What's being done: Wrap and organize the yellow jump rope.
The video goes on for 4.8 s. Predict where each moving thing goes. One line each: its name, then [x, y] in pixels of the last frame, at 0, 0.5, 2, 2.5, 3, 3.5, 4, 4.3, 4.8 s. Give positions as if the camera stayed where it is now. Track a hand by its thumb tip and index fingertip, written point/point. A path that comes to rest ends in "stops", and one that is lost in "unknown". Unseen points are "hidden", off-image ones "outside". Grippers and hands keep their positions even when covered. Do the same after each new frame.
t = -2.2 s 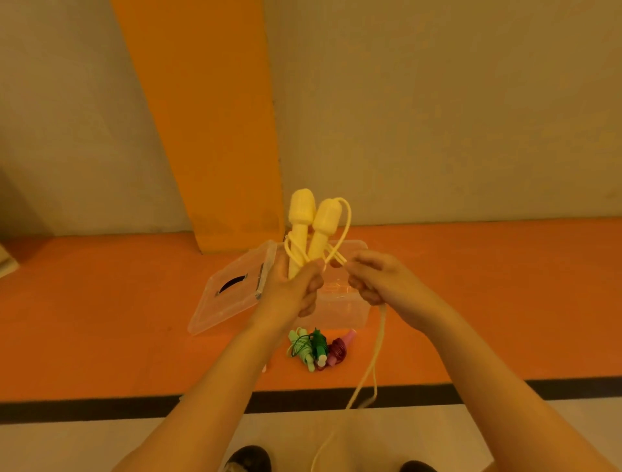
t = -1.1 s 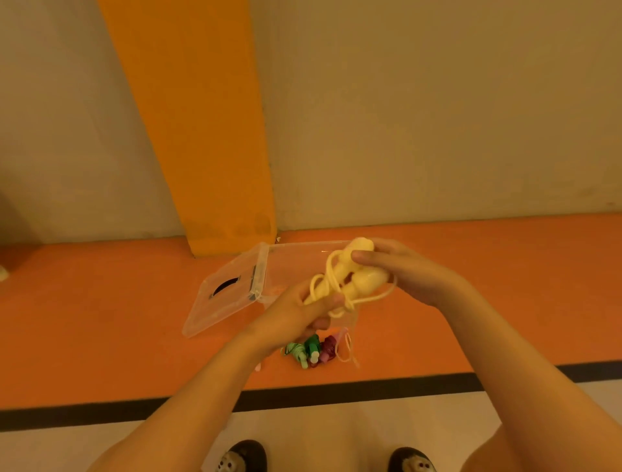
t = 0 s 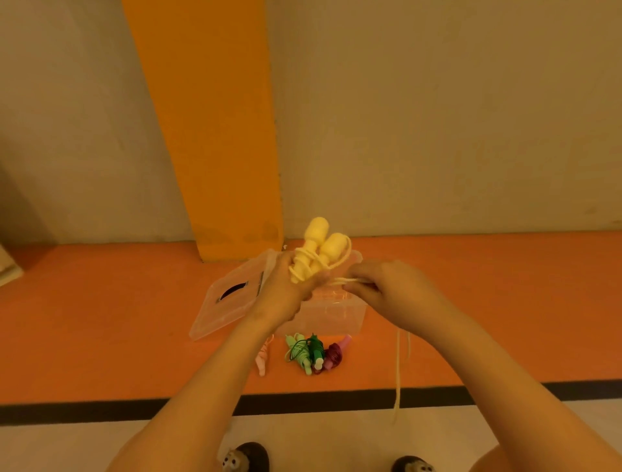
yellow jump rope: [313, 258] [326, 303] [320, 254] [296, 240] [318, 289] [333, 297] [307, 246] [309, 249] [342, 311]
left hand: [329, 269]/[314, 258] [356, 327]/[345, 303] [327, 267]/[323, 272] [306, 249]/[295, 245] [341, 295]/[329, 292] [332, 305]/[335, 301] [303, 252]/[310, 261] [309, 254]/[308, 244] [355, 324]/[352, 308]
right hand: [344, 282]/[343, 283] [331, 302]/[330, 301] [345, 260]/[339, 258] [341, 277]/[340, 275] [323, 283]/[321, 280] [335, 278]/[339, 263] [331, 264]/[321, 268] [329, 275]/[323, 267] [334, 295]/[335, 294]

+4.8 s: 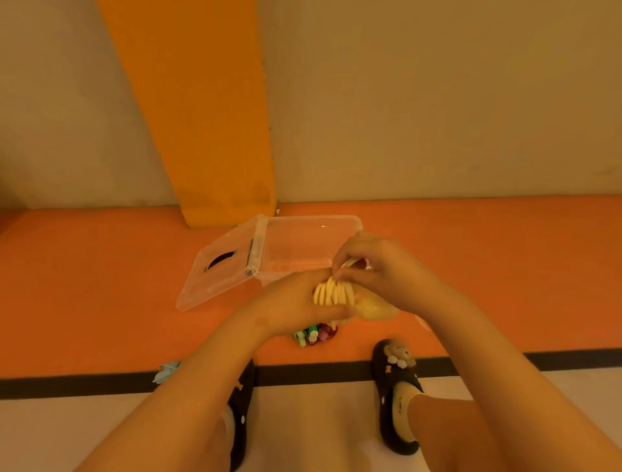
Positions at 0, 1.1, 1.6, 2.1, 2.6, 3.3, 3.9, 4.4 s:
yellow jump rope: [340, 295] [339, 252] [316, 235] [334, 314] [355, 325] [324, 259] [326, 259] [336, 258]
left hand: [357, 310]/[353, 290] [346, 262]/[342, 263] [320, 244]/[316, 229] [355, 330]/[355, 307] [358, 318]/[362, 311] [314, 246]/[330, 265] [318, 246]/[339, 266] [327, 247]/[330, 242]
right hand: [331, 275]/[332, 274] [377, 218]/[361, 247] [334, 246]/[332, 274] [330, 302]/[330, 300] [334, 286]/[339, 275] [347, 273]/[338, 267] [359, 225]/[353, 243] [379, 216]/[367, 218]

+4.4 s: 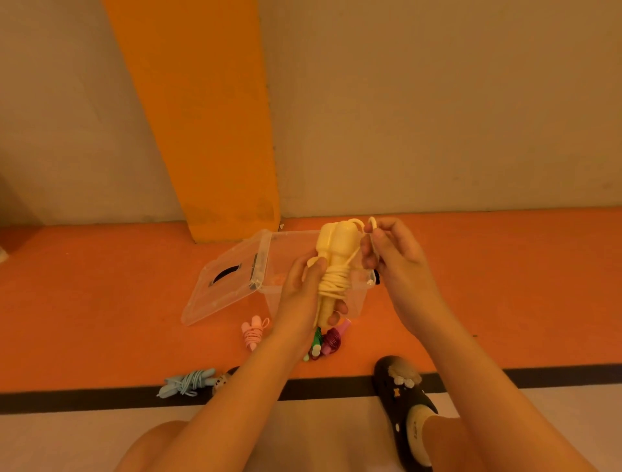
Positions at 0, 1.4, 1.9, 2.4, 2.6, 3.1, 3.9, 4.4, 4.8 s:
yellow jump rope: [334, 270] [323, 286] [338, 300] [324, 284] [327, 286] [330, 283] [326, 288] [323, 296] [327, 292]
left hand: [325, 259]/[329, 255] [339, 263]/[338, 270] [358, 277]/[358, 280] [353, 284]/[339, 264] [364, 291]/[340, 266] [356, 285]/[334, 274] [346, 276]/[331, 284] [338, 267]/[341, 285] [344, 265]/[347, 282]
right hand: [373, 230]/[361, 231] [356, 240]/[357, 245] [354, 240]/[357, 246] [324, 270]/[343, 253] [336, 270]/[349, 255] [348, 266]/[360, 252] [345, 272]/[362, 261] [340, 262]/[321, 259] [346, 260]/[334, 249]

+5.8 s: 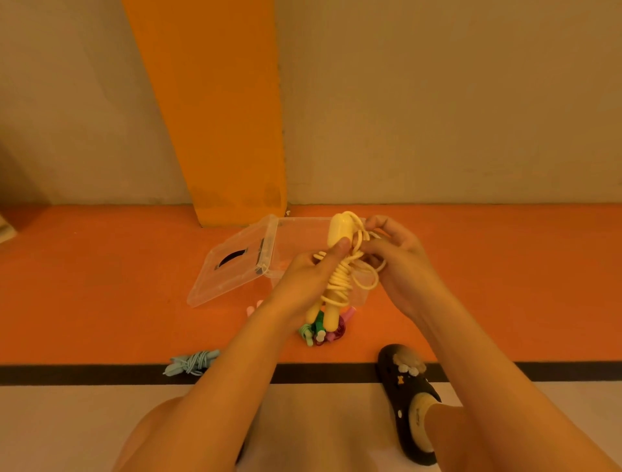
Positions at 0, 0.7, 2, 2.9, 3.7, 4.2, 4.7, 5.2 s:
yellow jump rope: [340, 271] [333, 271] [341, 308] [326, 249] [326, 255] [350, 232] [357, 224] [334, 225]
left hand: [349, 238]/[355, 263] [359, 249]/[365, 248] [370, 295]/[357, 299] [318, 224]/[324, 220] [301, 218]/[300, 202] [307, 226]/[327, 253] [291, 195]/[275, 187] [323, 233]/[320, 220]
right hand: [356, 246]/[361, 233] [348, 239]/[339, 227] [357, 213]/[350, 200] [322, 263]/[330, 238] [301, 284]/[329, 232] [321, 250]/[353, 224] [331, 250]/[363, 209] [318, 244]/[321, 230]

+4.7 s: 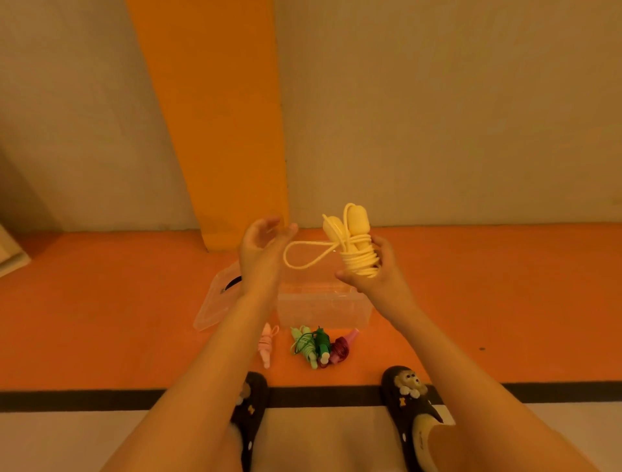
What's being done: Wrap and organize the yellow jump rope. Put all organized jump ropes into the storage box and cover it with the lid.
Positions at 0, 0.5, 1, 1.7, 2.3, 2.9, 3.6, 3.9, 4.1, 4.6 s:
yellow jump rope: [356, 248] [334, 248] [320, 274] [309, 339] [309, 337] [315, 319] [319, 267] [322, 278] [320, 291] [317, 296]
light pink jump rope: [266, 344] [266, 344] [266, 344] [265, 328] [262, 346] [275, 317] [296, 256] [301, 270] [301, 283] [299, 292]
left hand: [295, 223]/[281, 217] [325, 257]/[322, 245] [304, 256]/[308, 261] [275, 332]/[276, 334] [270, 348]/[257, 351] [289, 321]/[279, 313] [306, 262]/[295, 252] [311, 271]/[298, 267] [310, 281]/[298, 278] [304, 292]/[294, 282]
right hand: [332, 272]/[361, 235] [320, 267]/[323, 254] [308, 261]/[310, 263] [301, 325]/[302, 327] [300, 313]/[303, 319] [300, 312]/[316, 303] [315, 255]/[319, 253] [316, 265]/[318, 267] [312, 277]/[317, 282] [314, 291]/[316, 287]

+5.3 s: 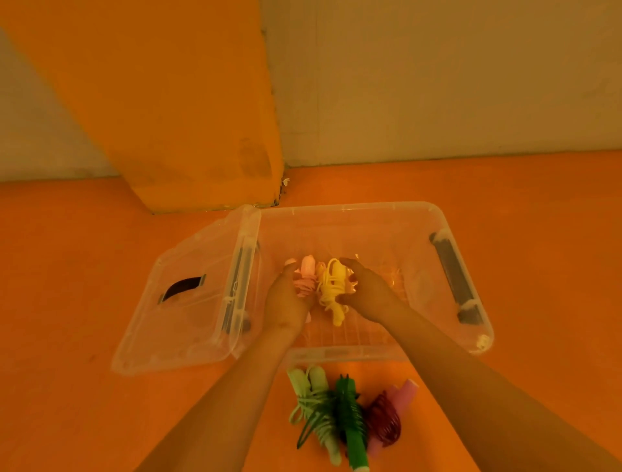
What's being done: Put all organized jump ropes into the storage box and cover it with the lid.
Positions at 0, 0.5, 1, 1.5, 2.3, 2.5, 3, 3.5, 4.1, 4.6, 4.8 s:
light blue jump rope: outside outside outside outside [257, 434] [269, 436] [236, 415] [326, 270] [354, 282] [368, 290] [373, 301]
light green jump rope: [315, 409] [315, 409] [315, 409] [315, 409] [308, 413] [301, 431] [304, 438] [392, 275] [389, 284] [395, 282] [394, 281]
dark green jump rope: [350, 418] [350, 418] [350, 418] [350, 418] [350, 418] [371, 417] [395, 402] stops
left hand: [314, 288]/[297, 260] [314, 406]/[299, 394] [206, 469]/[184, 469] outside outside outside outside/[274, 460] [336, 312]/[346, 317] [367, 307]/[365, 305] [373, 310]/[367, 289] [372, 294]/[375, 267]
right hand: [335, 298]/[338, 259] [323, 422]/[316, 407] [247, 469]/[243, 429] outside/[262, 428] [324, 432]/[325, 398] [307, 453]/[322, 422] [322, 461]/[335, 455] [397, 300]/[409, 299] [394, 310]/[393, 307] [394, 290]/[396, 280] [387, 286]/[380, 262]

